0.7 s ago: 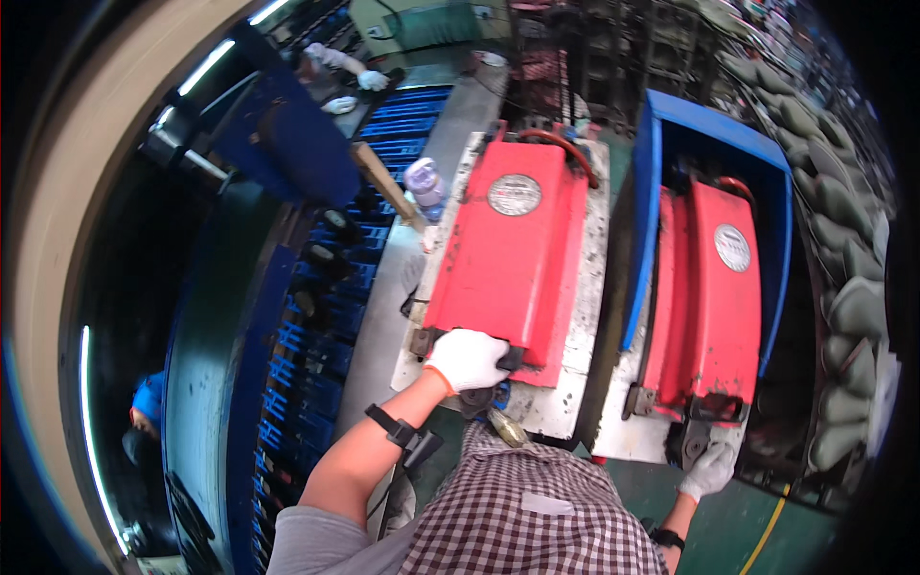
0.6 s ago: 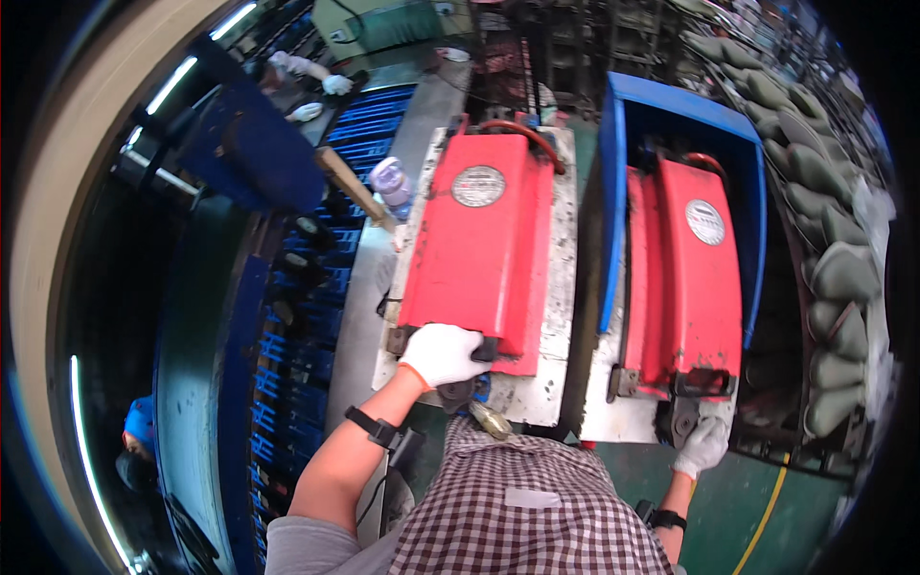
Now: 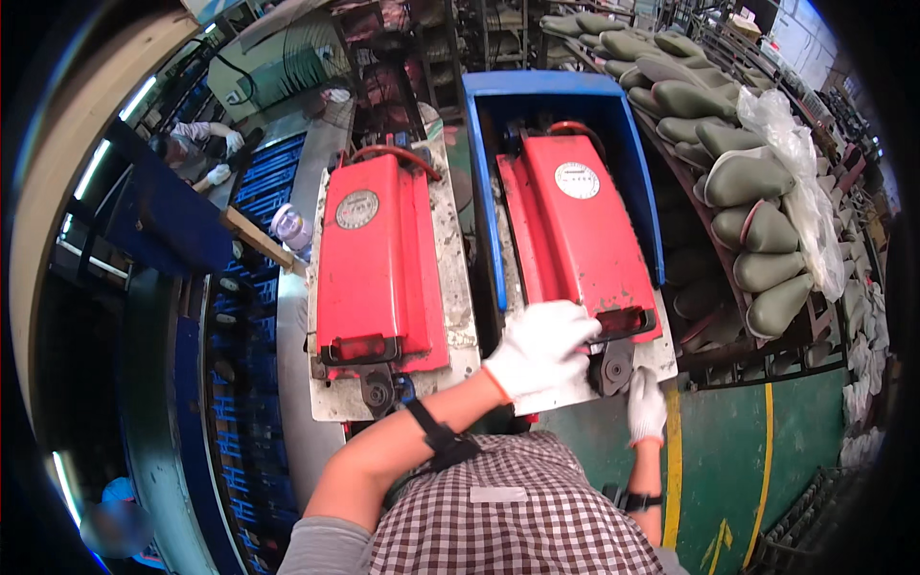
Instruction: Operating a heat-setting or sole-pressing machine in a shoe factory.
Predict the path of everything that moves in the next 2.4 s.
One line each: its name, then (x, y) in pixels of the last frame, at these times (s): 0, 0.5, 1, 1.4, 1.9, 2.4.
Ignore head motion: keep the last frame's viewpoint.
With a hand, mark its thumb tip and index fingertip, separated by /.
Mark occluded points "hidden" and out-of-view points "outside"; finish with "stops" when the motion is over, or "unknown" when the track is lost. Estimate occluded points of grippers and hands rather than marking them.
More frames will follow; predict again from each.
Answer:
red press lid with round label: (582, 237) (591, 233) (656, 192) (623, 169) stops
black shoe on a green last: hidden hidden hidden (527, 349) (473, 404) (477, 403)
left hand: (575, 354)/(586, 327) (617, 332)/(643, 317) (647, 172)/(655, 129) (455, 289)/(454, 257) (448, 385)/(437, 319) (454, 374)/(445, 328)
right hand: (634, 376)/(642, 369) (589, 397)/(589, 385) (584, 280)/(602, 253) (592, 393)/(554, 360) (548, 425)/(501, 405) (548, 421)/(503, 402)

